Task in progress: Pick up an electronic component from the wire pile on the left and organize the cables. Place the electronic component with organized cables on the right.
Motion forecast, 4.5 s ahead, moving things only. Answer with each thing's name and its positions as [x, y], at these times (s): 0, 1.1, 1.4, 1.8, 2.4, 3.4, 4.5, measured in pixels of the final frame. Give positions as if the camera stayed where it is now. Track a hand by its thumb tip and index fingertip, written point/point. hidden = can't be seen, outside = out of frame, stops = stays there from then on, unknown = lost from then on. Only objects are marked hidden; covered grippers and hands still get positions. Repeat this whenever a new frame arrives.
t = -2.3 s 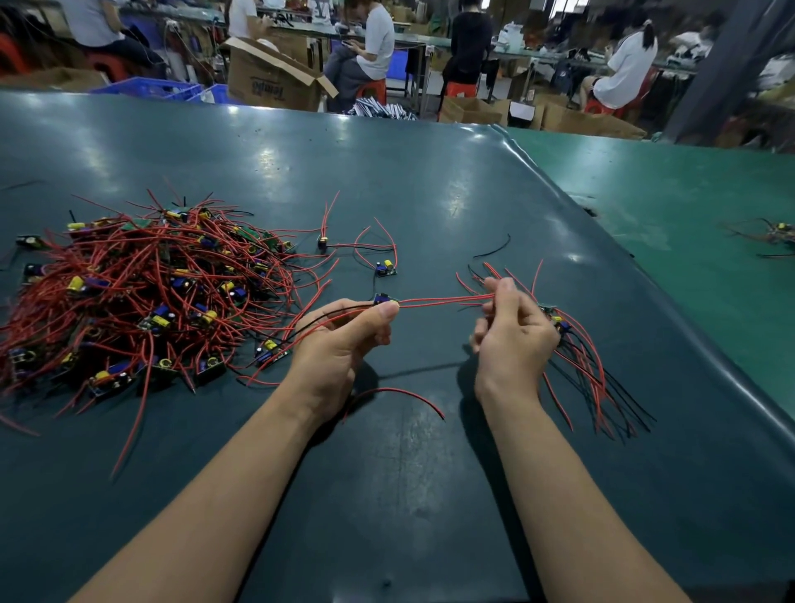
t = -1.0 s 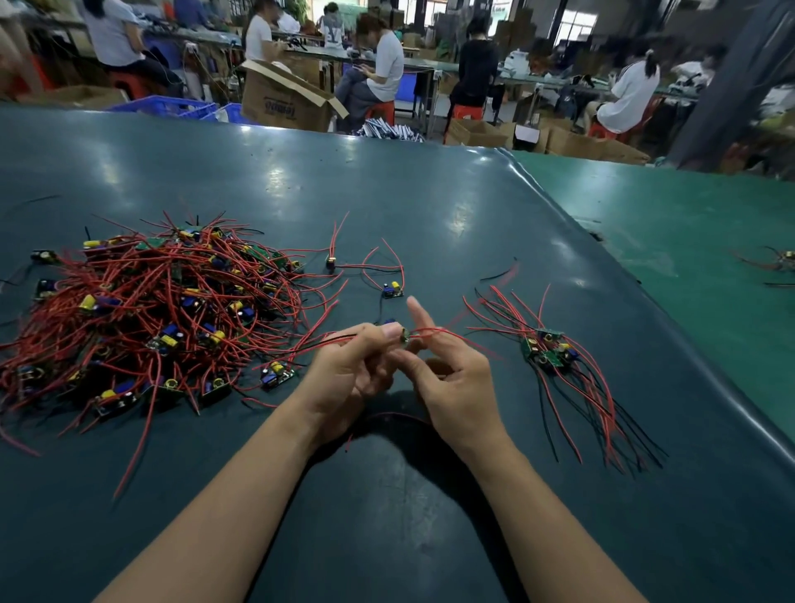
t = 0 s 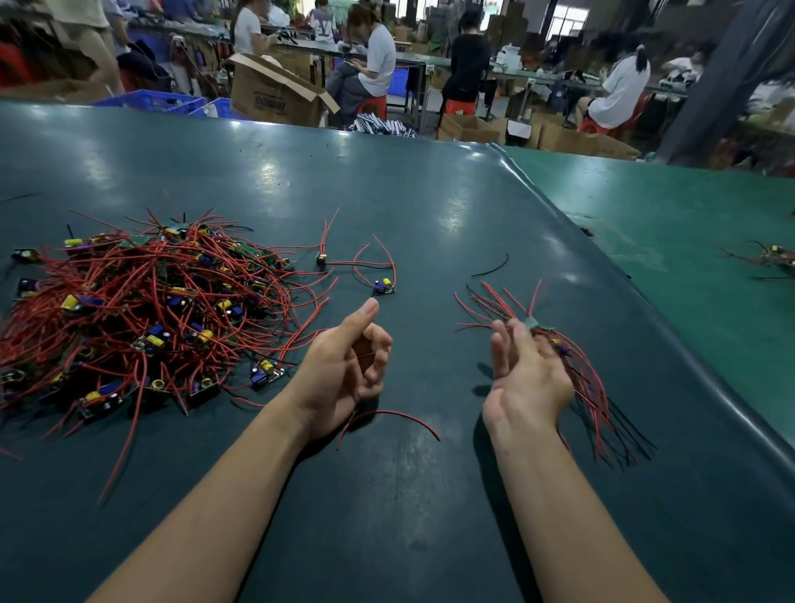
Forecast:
small circuit board with red and black wires: [320, 260] [320, 260] [320, 260] [338, 288] [367, 332] [378, 341] [349, 319]
left hand: [376, 304]/[384, 346] [268, 309]/[275, 301] [332, 319]/[329, 311] [326, 276]/[330, 264] [356, 308]/[361, 305] [380, 355]/[373, 341] [350, 322]/[342, 317]
right hand: [516, 327]/[528, 326] [484, 311]/[456, 340] [461, 310]/[438, 348] [459, 312]/[438, 355] [394, 327]/[373, 340] [398, 324]/[395, 328] [509, 312]/[514, 295]

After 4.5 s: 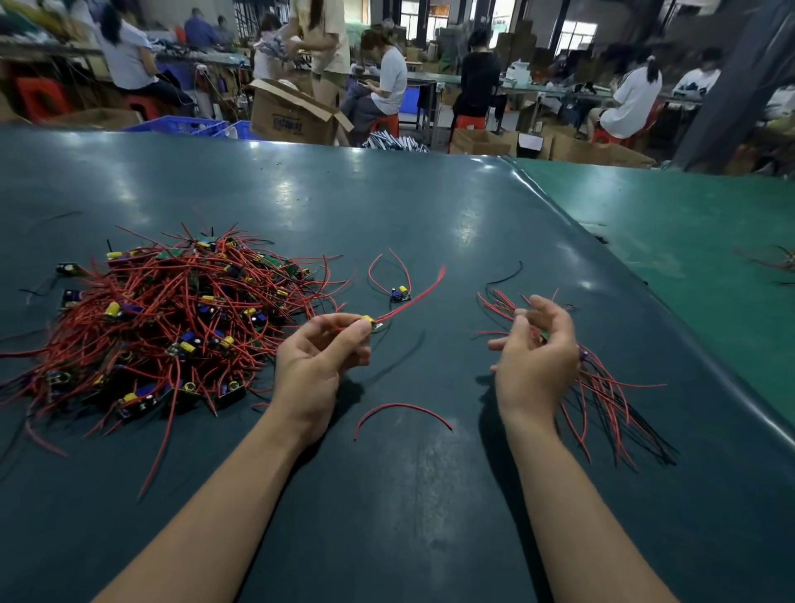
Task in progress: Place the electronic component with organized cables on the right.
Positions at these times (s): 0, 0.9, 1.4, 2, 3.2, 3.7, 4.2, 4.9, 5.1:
small circuit board with red and black wires: [370, 324] [399, 342] [411, 355] [398, 352] [393, 349] [403, 349] [390, 329] [564, 325] [576, 352]
left hand: [371, 328]/[363, 323] [399, 348]/[396, 325] [405, 363]/[405, 342] [399, 360]/[395, 339] [398, 354]/[389, 337] [405, 355]/[397, 339] [388, 337]/[382, 308] [311, 320]/[310, 317] [287, 338]/[269, 319]
right hand: [526, 318]/[530, 302] [420, 327]/[417, 327] [505, 305]/[496, 310] [419, 338]/[420, 341] [415, 346]/[418, 351] [424, 327]/[418, 333] [404, 345]/[397, 358] [577, 315]/[554, 332] [502, 323]/[492, 331]

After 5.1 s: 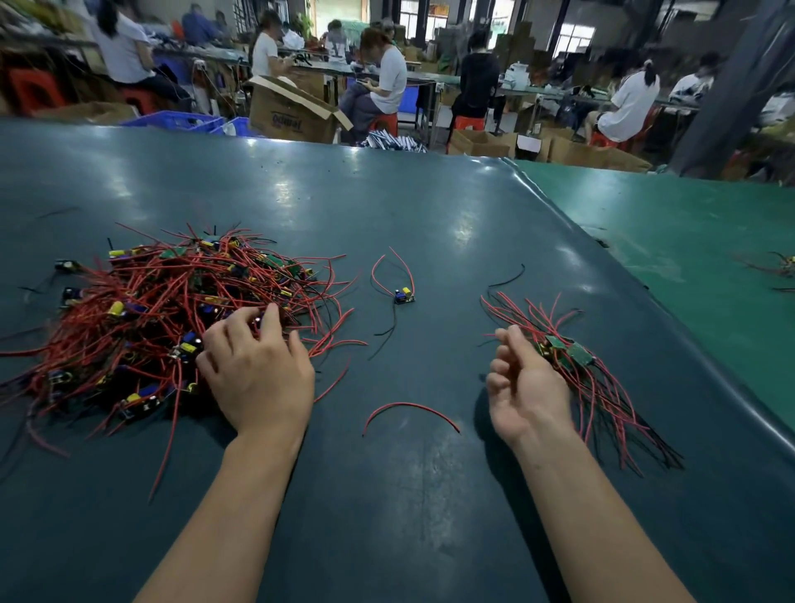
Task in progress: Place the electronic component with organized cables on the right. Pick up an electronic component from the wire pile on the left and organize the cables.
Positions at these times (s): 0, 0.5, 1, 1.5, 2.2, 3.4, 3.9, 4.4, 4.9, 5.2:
small circuit board with red and black wires: hidden hidden [442, 325] [412, 339] [414, 346] [390, 335] [405, 352] [407, 355] [401, 349] [398, 344]
left hand: [291, 338]/[273, 318] [294, 306]/[296, 300] [454, 389]/[452, 381] [413, 351]/[413, 339] [415, 358]/[414, 345] [392, 338]/[391, 330] [409, 360]/[407, 351] [410, 364]/[406, 353] [411, 357]/[404, 345] [401, 350]/[399, 339]
right hand: [507, 326]/[497, 334] [440, 338]/[433, 355] [443, 328]/[433, 319] [417, 345]/[406, 329] [423, 338]/[418, 339] [458, 329]/[455, 331] [450, 327]/[445, 338] [483, 325]/[481, 320] [489, 323]/[494, 317] [496, 325]/[499, 314]

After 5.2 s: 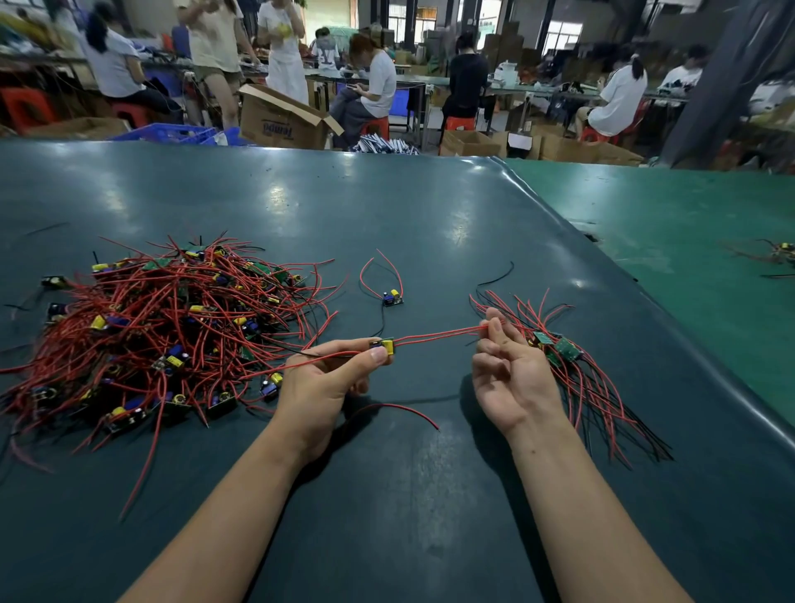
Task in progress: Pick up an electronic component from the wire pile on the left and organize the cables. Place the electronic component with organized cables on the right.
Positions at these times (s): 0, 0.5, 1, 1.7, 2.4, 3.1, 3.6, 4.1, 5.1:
small circuit board with red and black wires: [383, 347] [377, 341] [379, 346] [336, 323] [385, 347] [399, 362] [360, 335] [410, 342] [555, 360]
left hand: [384, 352]/[383, 341] [382, 350]/[378, 338] [379, 352]/[377, 341] [349, 320]/[326, 312] [399, 351]/[374, 343] [406, 367]/[388, 356] [368, 341]/[353, 332] [376, 347]/[371, 327] [286, 346]/[291, 352]
right hand: [481, 323]/[484, 312] [479, 327]/[474, 321] [449, 322]/[443, 329] [426, 329]/[417, 336] [399, 335]/[393, 342] [497, 306]/[494, 309] [526, 312]/[517, 305] [414, 335]/[414, 361] [438, 341]/[433, 344]

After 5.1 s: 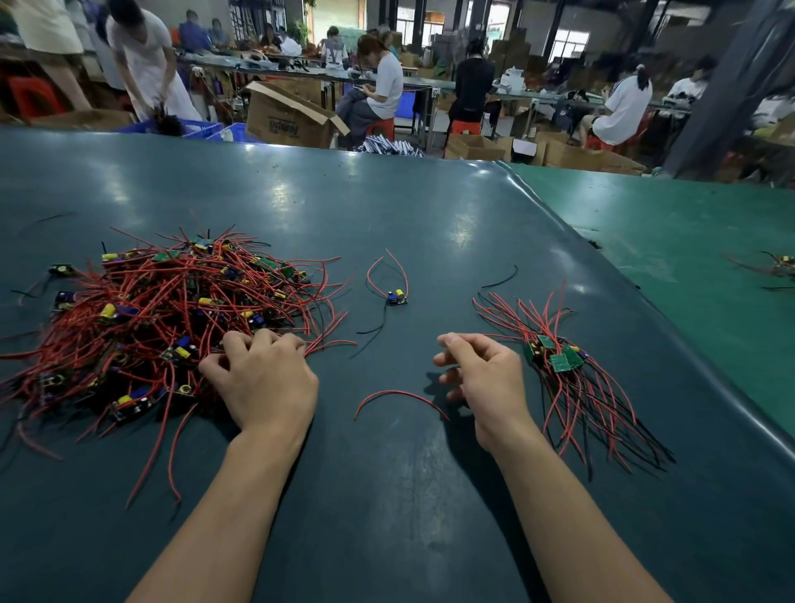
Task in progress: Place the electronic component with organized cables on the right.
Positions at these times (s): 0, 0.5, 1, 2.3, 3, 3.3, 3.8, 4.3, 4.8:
small circuit board with red and black wires: hidden hidden [419, 323] [414, 347] [423, 345] [414, 366] [403, 348] [401, 362] [398, 354]
left hand: [292, 340]/[297, 346] [388, 358]/[409, 343] [453, 409]/[430, 415] [244, 299]/[261, 313] [317, 348]/[282, 324] [403, 349]/[395, 332] [394, 349]/[392, 340] [399, 362]/[393, 337] [407, 361]/[401, 346]
right hand: [443, 340]/[438, 343] [387, 382]/[379, 332] [457, 319]/[446, 320] [425, 341]/[423, 333] [427, 342]/[421, 325] [407, 351]/[410, 341] [435, 333]/[437, 328] [411, 355]/[415, 350] [414, 348]/[415, 340]

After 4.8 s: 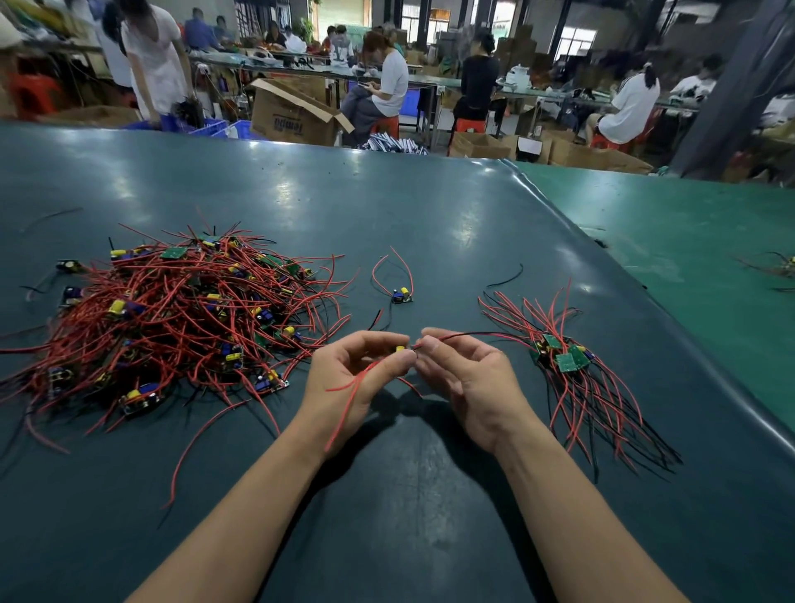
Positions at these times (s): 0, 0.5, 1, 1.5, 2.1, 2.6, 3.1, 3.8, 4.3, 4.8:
small circuit board with red and black wires: [404, 352] [402, 352] [412, 364] [413, 368] [416, 368] [407, 360] [361, 320] [396, 404] [402, 401] [393, 403]
left hand: [413, 360]/[407, 344] [410, 359]/[404, 343] [420, 369]/[412, 353] [417, 371]/[414, 358] [419, 374]/[417, 360] [415, 366]/[408, 349] [358, 326]/[358, 309] [420, 361]/[424, 403] [423, 372]/[428, 404] [413, 378]/[414, 413]
right hand: [420, 346]/[421, 338] [444, 323]/[430, 331] [454, 332]/[453, 317] [482, 329]/[478, 315] [502, 323]/[495, 314] [471, 322]/[459, 329] [473, 316]/[458, 340] [404, 362]/[400, 369] [409, 359]/[400, 365] [418, 344]/[402, 362]

